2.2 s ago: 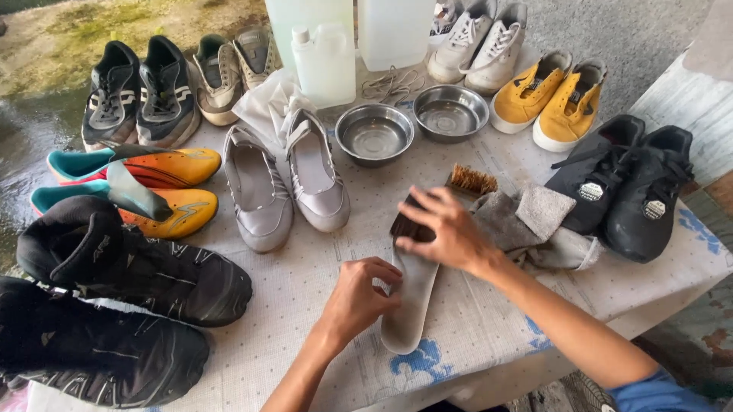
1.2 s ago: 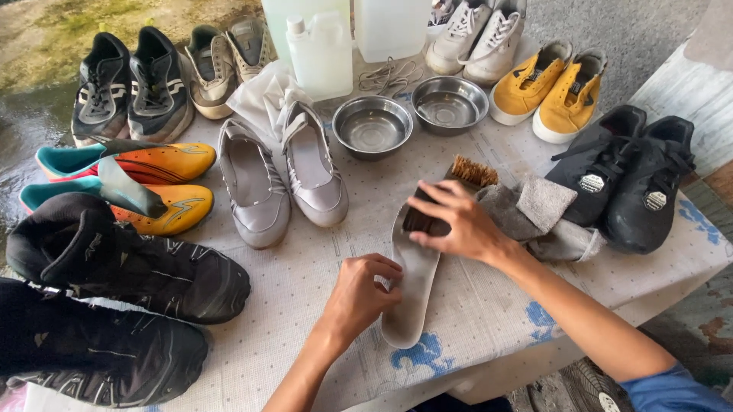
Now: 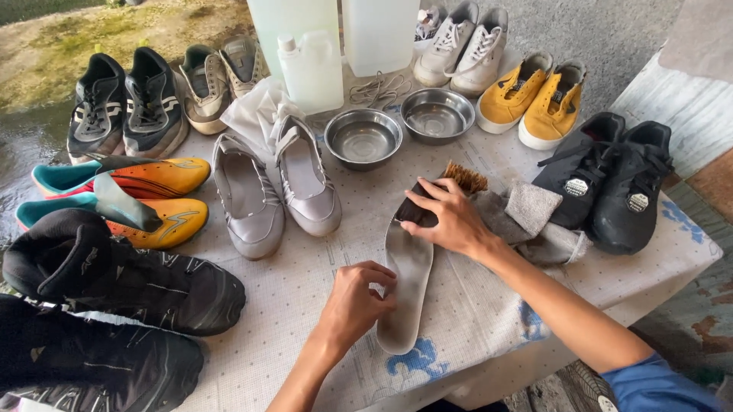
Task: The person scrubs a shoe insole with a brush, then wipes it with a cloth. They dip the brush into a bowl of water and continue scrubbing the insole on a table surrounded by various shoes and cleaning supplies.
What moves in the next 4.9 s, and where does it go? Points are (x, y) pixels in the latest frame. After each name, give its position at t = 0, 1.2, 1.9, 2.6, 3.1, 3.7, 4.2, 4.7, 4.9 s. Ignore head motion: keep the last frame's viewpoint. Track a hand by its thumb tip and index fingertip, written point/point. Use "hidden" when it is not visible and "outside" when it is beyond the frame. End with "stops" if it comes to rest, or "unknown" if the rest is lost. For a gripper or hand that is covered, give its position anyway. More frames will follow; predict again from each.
dark scrubbing brush: (419, 206) (426, 250) (439, 248) (439, 220) (436, 216) (409, 240) (404, 231) (410, 232) (409, 233)
gray shoe insole: (408, 280) (401, 281) (402, 282) (401, 281) (397, 281) (405, 296) (413, 297) stops
left hand: (391, 301)/(401, 285) (392, 296)/(396, 289) (390, 293)/(391, 290) (391, 289)/(394, 287) (383, 291)/(387, 286) (399, 299)/(398, 294) (408, 299)/(403, 295) stops
right hand: (405, 226)/(408, 193) (418, 281)/(406, 239) (433, 277)/(412, 243) (431, 249)/(421, 212) (429, 242)/(417, 209) (395, 268)/(393, 232) (388, 255)/(389, 221) (396, 260)/(395, 220) (395, 257)/(393, 219)

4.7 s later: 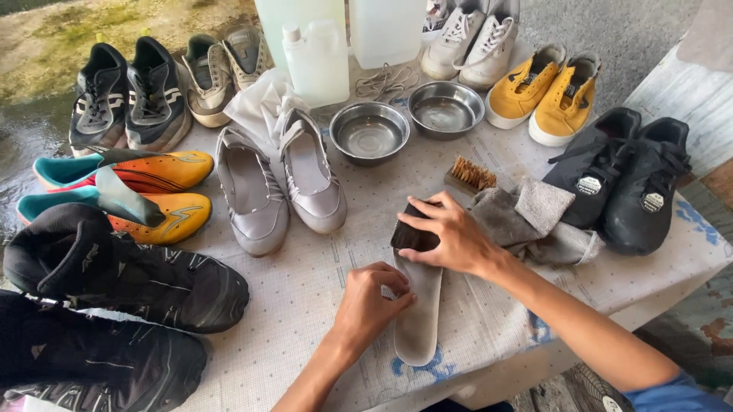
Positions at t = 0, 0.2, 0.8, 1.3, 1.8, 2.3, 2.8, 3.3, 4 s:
dark scrubbing brush: (416, 228) (416, 229) (425, 205) (427, 199) (424, 209) (415, 218) (417, 215) (421, 207) (416, 229)
right hand: (402, 256)/(400, 216) (401, 253)/(399, 214) (406, 222)/(417, 189) (413, 220)/(417, 191) (409, 230)/(407, 199) (402, 242)/(399, 211) (407, 240)/(401, 207) (409, 231)/(406, 201) (407, 257)/(394, 225)

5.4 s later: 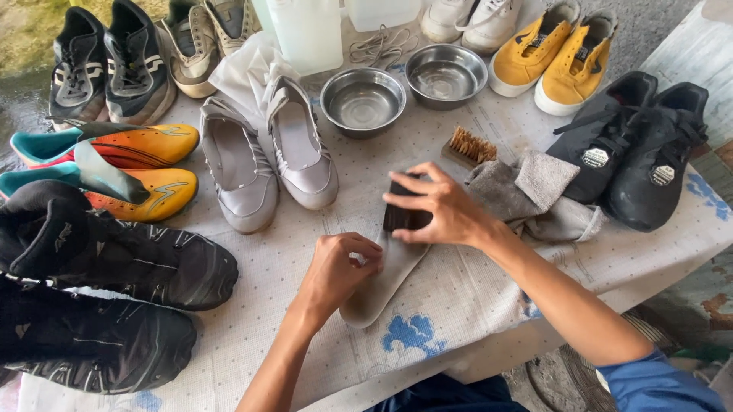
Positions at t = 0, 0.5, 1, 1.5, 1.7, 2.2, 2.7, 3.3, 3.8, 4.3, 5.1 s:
dark scrubbing brush: (408, 205) (410, 201) (421, 205) (427, 208) (430, 202) (434, 205) (434, 204) (429, 229) (414, 220) (410, 211) (414, 192)
gray shoe insole: (387, 263) (385, 263) (388, 264) (388, 265) (390, 262) (391, 263) (391, 263) (390, 264) (389, 266) (398, 270) (408, 265)
left hand: (381, 267)/(384, 260) (380, 270)/(383, 261) (382, 270)/(384, 261) (384, 269)/(385, 263) (383, 269)/(384, 262) (382, 270)/(386, 263) (383, 270)/(386, 263) (383, 271)/(385, 264) (384, 272)/(386, 264) (392, 272)/(391, 264) (402, 271)/(401, 264)
right hand: (396, 234)/(386, 201) (398, 230)/(388, 198) (410, 235)/(397, 204) (414, 237)/(405, 203) (417, 229)/(411, 198) (420, 234)/(412, 202) (418, 233)/(412, 200) (424, 259)/(408, 228) (404, 246)/(394, 215) (394, 237)/(393, 206) (392, 217)/(397, 180)

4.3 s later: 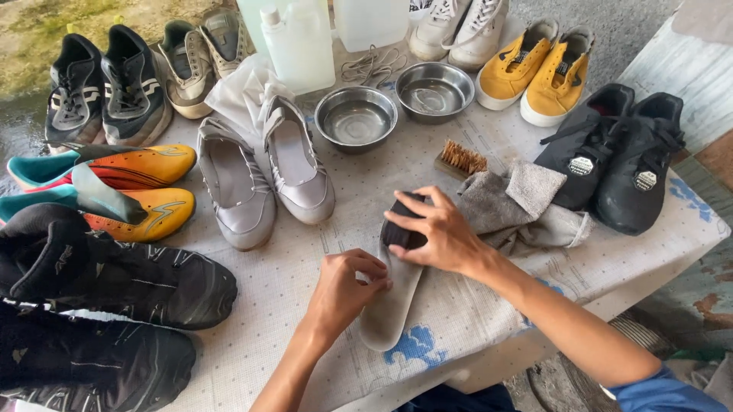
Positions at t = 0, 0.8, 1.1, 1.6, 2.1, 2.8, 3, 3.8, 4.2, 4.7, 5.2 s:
dark scrubbing brush: (405, 223) (408, 205) (404, 212) (407, 212) (409, 212) (429, 201) (428, 214) (434, 210) (424, 225) (425, 219) (430, 201)
gray shoe insole: (396, 282) (406, 276) (406, 277) (407, 277) (407, 275) (409, 273) (407, 272) (403, 270) (392, 263) (394, 261) (395, 252)
left hand: (390, 284)/(388, 276) (400, 283)/(398, 276) (401, 283)/(400, 274) (404, 285)/(401, 276) (402, 283)/(399, 277) (403, 285)/(400, 279) (403, 286)/(402, 280) (395, 281)/(397, 272) (373, 269)/(391, 264) stops
right hand: (390, 249)/(388, 219) (388, 230)/(391, 193) (388, 239)/(385, 198) (388, 239)/(385, 199) (392, 242)/(388, 201) (412, 229)/(410, 192) (415, 243)/(405, 210) (431, 240)/(413, 212) (419, 255)/(399, 226) (420, 250)/(401, 222) (421, 231)/(409, 199)

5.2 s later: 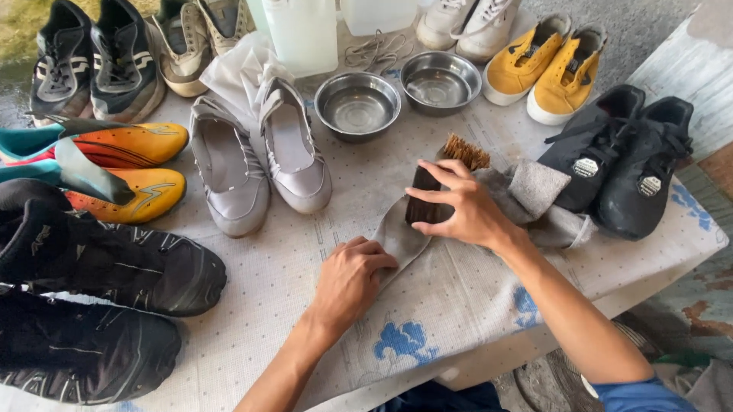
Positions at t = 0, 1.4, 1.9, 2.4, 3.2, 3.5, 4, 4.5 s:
dark scrubbing brush: (429, 196) (433, 209) (436, 210) (438, 211) (440, 213) (431, 203) (421, 200) (420, 200)
right hand: (419, 226)/(408, 193) (423, 239)/(409, 209) (428, 241)/(414, 212) (429, 241)/(418, 211) (427, 243)/(415, 212) (414, 232)/(411, 200) (408, 228)/(404, 198) (407, 228)/(402, 198)

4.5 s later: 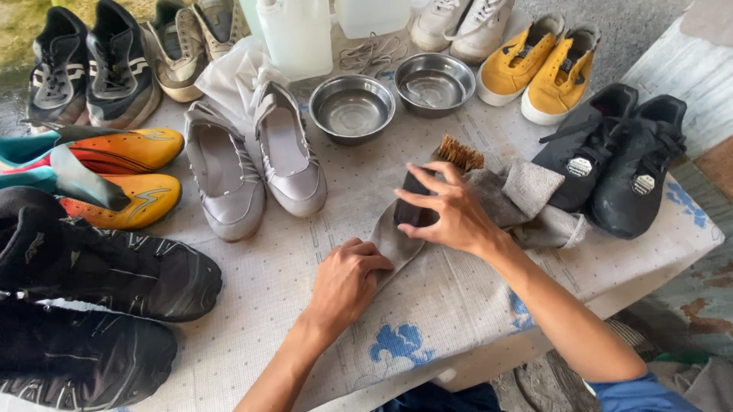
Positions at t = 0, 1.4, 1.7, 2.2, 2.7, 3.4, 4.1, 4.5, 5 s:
dark scrubbing brush: (417, 199) (411, 198) (405, 195) (403, 194) (422, 188) (427, 187) (423, 208) (422, 196) (426, 200)
left hand: (365, 272)/(392, 272) (382, 266)/(392, 275) (379, 270)/(391, 274) (384, 273)/(391, 273) (380, 271)/(392, 274) (375, 267)/(390, 274) (379, 266)/(387, 275) stops
right hand: (404, 227)/(398, 197) (397, 221)/(395, 191) (391, 220)/(391, 190) (389, 219)/(389, 189) (407, 211)/(408, 181) (407, 209)/(413, 183) (408, 234)/(401, 204) (406, 223)/(406, 194) (411, 228)/(405, 197)

